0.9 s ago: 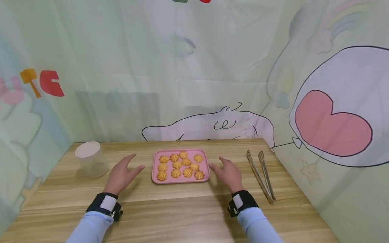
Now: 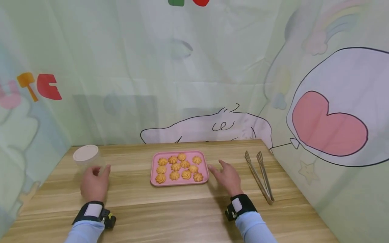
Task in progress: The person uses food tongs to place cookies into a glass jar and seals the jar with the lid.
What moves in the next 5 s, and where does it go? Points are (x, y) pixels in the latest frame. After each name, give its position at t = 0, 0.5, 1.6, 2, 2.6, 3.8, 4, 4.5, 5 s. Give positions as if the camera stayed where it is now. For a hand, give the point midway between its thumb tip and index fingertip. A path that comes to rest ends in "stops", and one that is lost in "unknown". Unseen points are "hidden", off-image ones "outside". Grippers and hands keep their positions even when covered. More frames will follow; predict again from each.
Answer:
clear glass jar: (91, 165) (91, 165) (102, 166) (116, 166) (136, 167) (170, 179) (171, 183) (171, 186) (172, 187)
white jar lid: (86, 154) (86, 154) (97, 154) (112, 155) (134, 153) (179, 175) (180, 178) stops
left hand: (108, 166) (91, 167) (106, 161) (119, 163) (139, 161) (178, 178) (181, 181) (181, 184) (182, 185)
right hand: (219, 164) (219, 164) (219, 164) (219, 164) (215, 166) (188, 166) (184, 170) (183, 173) (183, 174)

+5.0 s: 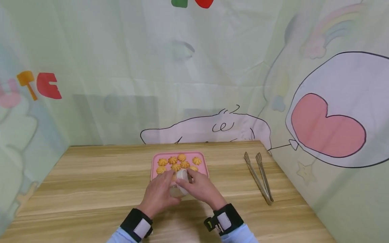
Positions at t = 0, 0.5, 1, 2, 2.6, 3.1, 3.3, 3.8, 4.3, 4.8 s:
right hand: (184, 174) (185, 171) (186, 177) (189, 175) (186, 176) (187, 174) (190, 170) (190, 173) (192, 170) (193, 169)

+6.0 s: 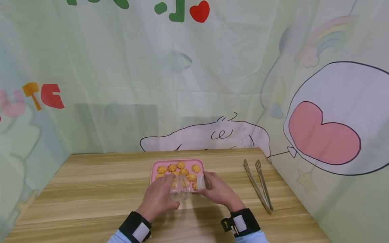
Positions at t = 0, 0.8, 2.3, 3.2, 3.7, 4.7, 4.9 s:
clear glass jar: (179, 189) (175, 186) (139, 176) (136, 178) stops
white jar lid: (201, 184) (224, 193) (230, 200) stops
metal food tongs: (259, 186) (259, 186) (259, 186) (260, 186) (259, 185) (239, 166) (228, 167)
left hand: (182, 190) (178, 187) (143, 173) (141, 174) (139, 174) (139, 170) (140, 170)
right hand: (205, 180) (231, 190) (243, 178) (261, 188) (260, 191) (242, 171) (234, 173)

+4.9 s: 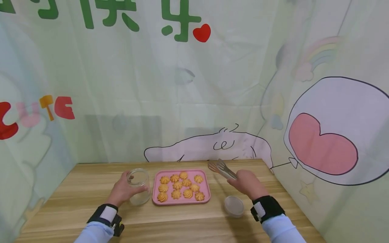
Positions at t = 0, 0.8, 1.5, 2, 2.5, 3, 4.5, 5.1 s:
metal food tongs: (230, 175) (213, 179) (211, 181) (212, 181) (206, 176) (185, 169) (177, 164) (201, 180)
golden swirl cookie: (198, 179) (198, 179) (199, 178) (200, 177) (193, 172) (171, 164) (141, 197) (141, 197)
right hand: (236, 182) (223, 184) (221, 186) (221, 186) (215, 183) (197, 178) (188, 174) (210, 186)

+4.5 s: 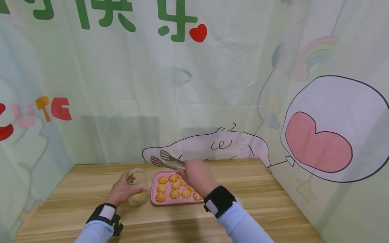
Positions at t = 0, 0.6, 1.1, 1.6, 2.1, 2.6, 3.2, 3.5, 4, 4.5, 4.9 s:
metal food tongs: (174, 164) (199, 179) (198, 182) (196, 183) (197, 184) (198, 183) (200, 182) (200, 179) (192, 169) (175, 163) (159, 167)
golden swirl cookie: (184, 183) (184, 183) (184, 183) (184, 183) (184, 183) (186, 181) (186, 180) (185, 175) (177, 164) (159, 158) (143, 162)
right hand: (185, 174) (208, 186) (207, 188) (206, 188) (207, 189) (207, 189) (208, 190) (209, 185) (201, 177) (186, 172) (173, 176)

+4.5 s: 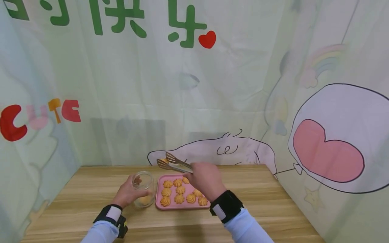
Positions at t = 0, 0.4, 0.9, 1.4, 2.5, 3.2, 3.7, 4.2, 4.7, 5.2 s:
metal food tongs: (182, 167) (166, 170) (160, 176) (163, 175) (197, 173) (198, 180) stops
golden swirl cookie: (165, 161) (149, 165) (142, 173) (145, 199) hidden hidden hidden hidden hidden hidden
right hand: (193, 176) (179, 179) (174, 185) (177, 184) (206, 183) (207, 188) (207, 190) stops

